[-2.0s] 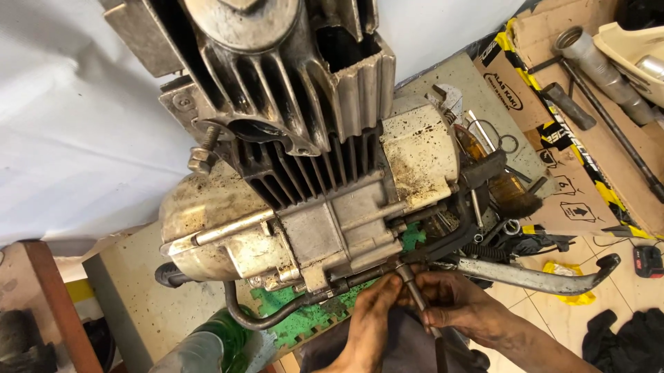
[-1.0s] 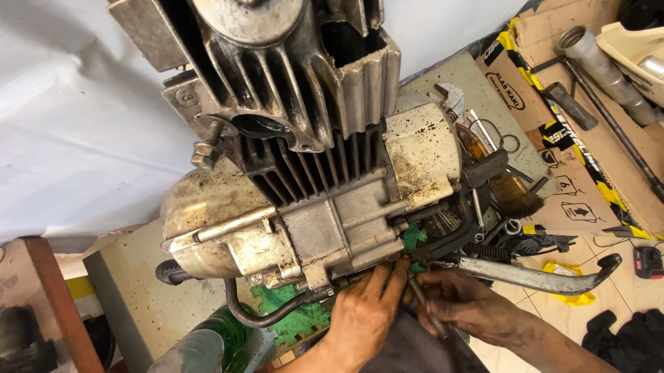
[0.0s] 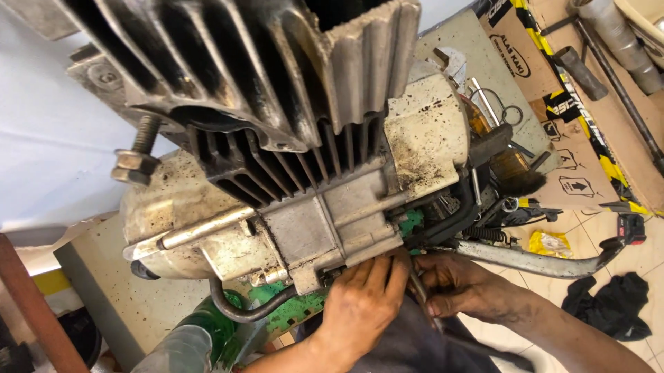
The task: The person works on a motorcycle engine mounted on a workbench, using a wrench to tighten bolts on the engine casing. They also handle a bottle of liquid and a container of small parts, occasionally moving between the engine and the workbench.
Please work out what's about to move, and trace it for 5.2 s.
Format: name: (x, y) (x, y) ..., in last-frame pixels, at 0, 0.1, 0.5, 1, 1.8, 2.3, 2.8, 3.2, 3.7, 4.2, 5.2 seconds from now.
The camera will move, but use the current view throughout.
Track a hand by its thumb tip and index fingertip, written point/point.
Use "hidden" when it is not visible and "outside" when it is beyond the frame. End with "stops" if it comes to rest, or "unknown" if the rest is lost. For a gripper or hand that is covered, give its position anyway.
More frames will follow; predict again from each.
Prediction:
dark socket wrench with handle: (437, 323) (450, 323) (471, 322) (486, 323) (529, 285) (506, 226) (537, 166) (507, 164) (518, 166) (505, 167) (505, 167)
small metal bolt: hidden hidden hidden hidden (401, 319) (420, 280) (408, 300) (405, 303) (418, 305) (373, 299) (351, 307)
left hand: (385, 279)/(398, 254) (389, 281)/(402, 249) (392, 282)/(397, 263) (417, 295)/(424, 281) (402, 315)/(395, 305) (420, 313)/(424, 294) (405, 308)/(401, 291) (404, 313)/(398, 292) (415, 313)/(414, 295) (377, 304)/(356, 292) (347, 324)/(331, 328)
right hand: (429, 308)/(405, 286) (438, 300)/(407, 264) (455, 314)/(436, 309) (446, 288)/(441, 278) (493, 237)/(501, 211) (481, 192)/(488, 172) (527, 148)/(544, 125) (518, 147)/(520, 120) (522, 155)/(518, 130) (388, 314)/(379, 285) (354, 316)/(357, 298)

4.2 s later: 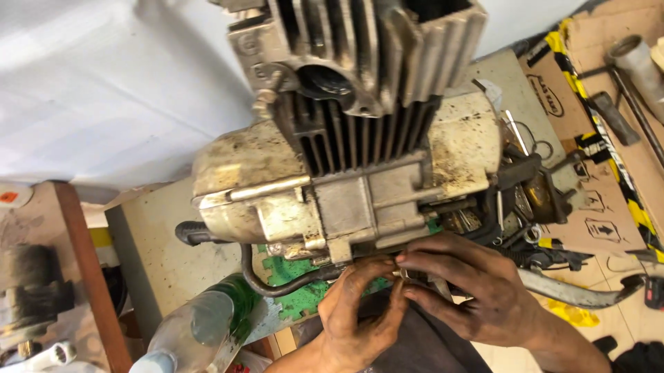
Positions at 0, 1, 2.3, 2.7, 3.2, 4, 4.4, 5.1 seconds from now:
small metal bolt: (399, 274) (379, 277) (356, 292) (337, 304) (247, 335) outside outside hidden
left hand: (402, 281)/(386, 264) (373, 294)/(360, 291) (352, 300)/(335, 296) (338, 310)/(320, 306) (259, 349)/(232, 356) outside outside outside
right hand: (412, 291)/(408, 260) (381, 287)/(386, 269) (361, 306)/(368, 286) (337, 318)/(342, 298) (259, 340)/(249, 325) outside outside outside

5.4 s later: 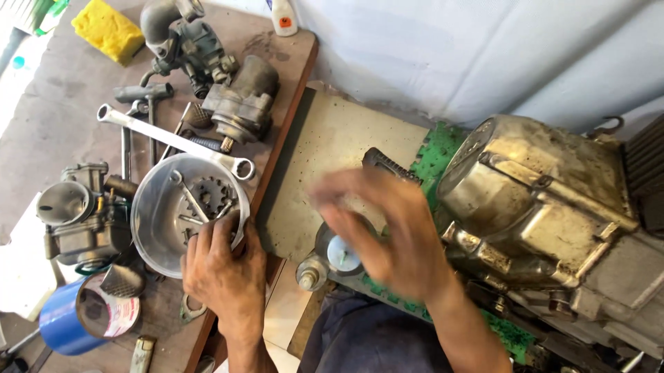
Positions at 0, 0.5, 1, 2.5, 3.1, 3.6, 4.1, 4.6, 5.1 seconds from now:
large plastic bottle with blue cap and green straw: (344, 249) (362, 254) (354, 240) (345, 118) (350, 137) stops
small clear spray bottle: (311, 274) (311, 274) (311, 274) (311, 274) (305, 283) (320, 241) (327, 191) (326, 179) (326, 179)
left hand: (247, 222)/(235, 210) (339, 256)/(348, 227) (361, 261)/(348, 210) (350, 150)/(331, 76) (293, 283)/(293, 241) (316, 258)/(319, 206) (322, 217)/(318, 165) (313, 222)/(301, 196) (179, 202)/(146, 182)
right hand: (331, 210)/(318, 204) (351, 281)/(358, 222) (348, 261)/(358, 207) (342, 118)/(371, 55) (323, 294)/(316, 240) (316, 259)/(316, 212) (332, 211)/(342, 171) (332, 213)/(333, 208) (224, 229)/(233, 203)

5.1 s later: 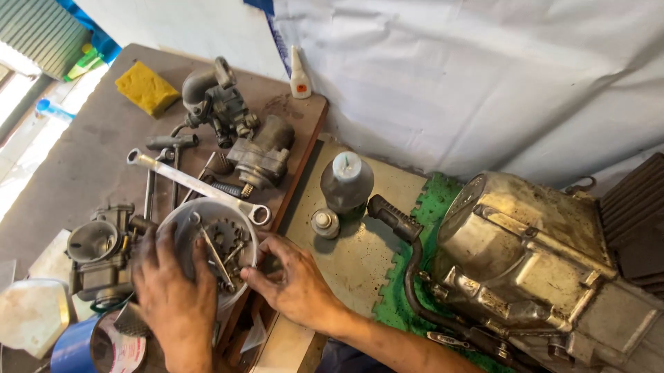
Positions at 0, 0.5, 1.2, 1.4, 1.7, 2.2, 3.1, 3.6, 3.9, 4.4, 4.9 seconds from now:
round clear plastic container of small parts: (209, 254) (225, 270) (331, 313) (337, 301) (353, 289) (354, 285) (373, 284) stops
left hand: (197, 247)/(168, 228) (203, 253)/(179, 235) (290, 296)/(282, 275) (313, 293)/(307, 276) (335, 285)/(330, 266) (329, 277)/(326, 255) (517, 369)/(524, 350) (499, 363)/(535, 355) (508, 365)/(533, 354) (508, 361)/(512, 345) (508, 363)/(532, 352)
right hand: (241, 274)/(248, 248) (266, 286)/(267, 252) (375, 329)/(382, 328) (371, 323)/(371, 312) (392, 315)/(402, 288) (389, 305)/(401, 280) (519, 372)/(536, 362) outside/(524, 363) outside/(514, 363) (518, 372)/(526, 354) outside/(521, 366)

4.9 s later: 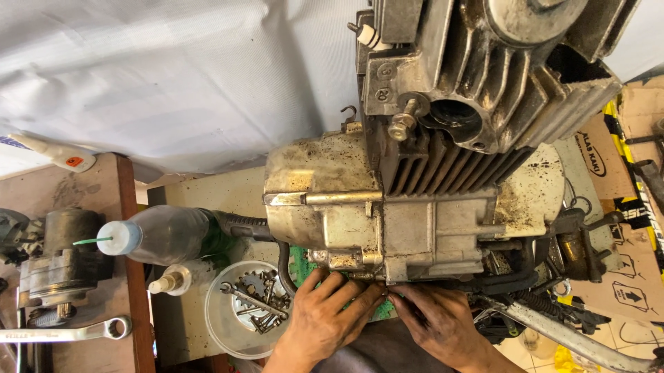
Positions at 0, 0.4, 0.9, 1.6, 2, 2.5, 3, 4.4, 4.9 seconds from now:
right hand: (400, 305)/(391, 294) (405, 297)/(409, 286) (413, 309)/(404, 292) (397, 308)/(390, 295) (395, 313)/(389, 295) (385, 326)/(379, 312) (384, 316)/(389, 303) (398, 318)/(393, 302) (397, 310)/(388, 287)

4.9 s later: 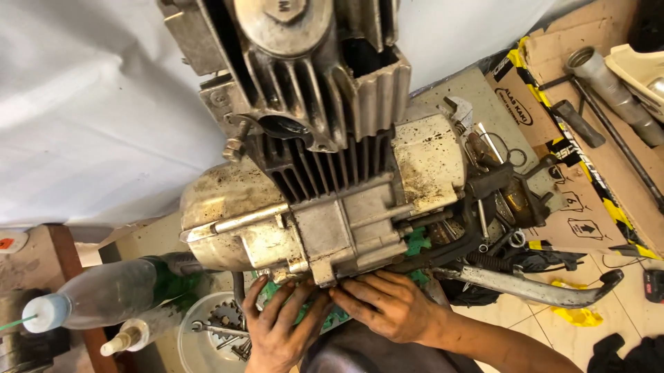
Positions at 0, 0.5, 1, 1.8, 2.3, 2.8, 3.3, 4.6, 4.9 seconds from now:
left hand: (328, 302)/(323, 295) (331, 300)/(327, 285) (335, 308)/(334, 290) (340, 300)/(326, 293) (345, 297)/(329, 298) (336, 307)/(324, 297) (332, 307)/(330, 293) (335, 303)/(329, 292) (342, 298)/(323, 295)
right hand: (352, 308)/(335, 289) (358, 314)/(341, 298) (358, 309)/(350, 298) (354, 304)/(343, 291) (367, 301)/(354, 290) (401, 277)/(395, 270) (344, 306)/(339, 294) (348, 309)/(340, 293) (370, 293)/(367, 293)

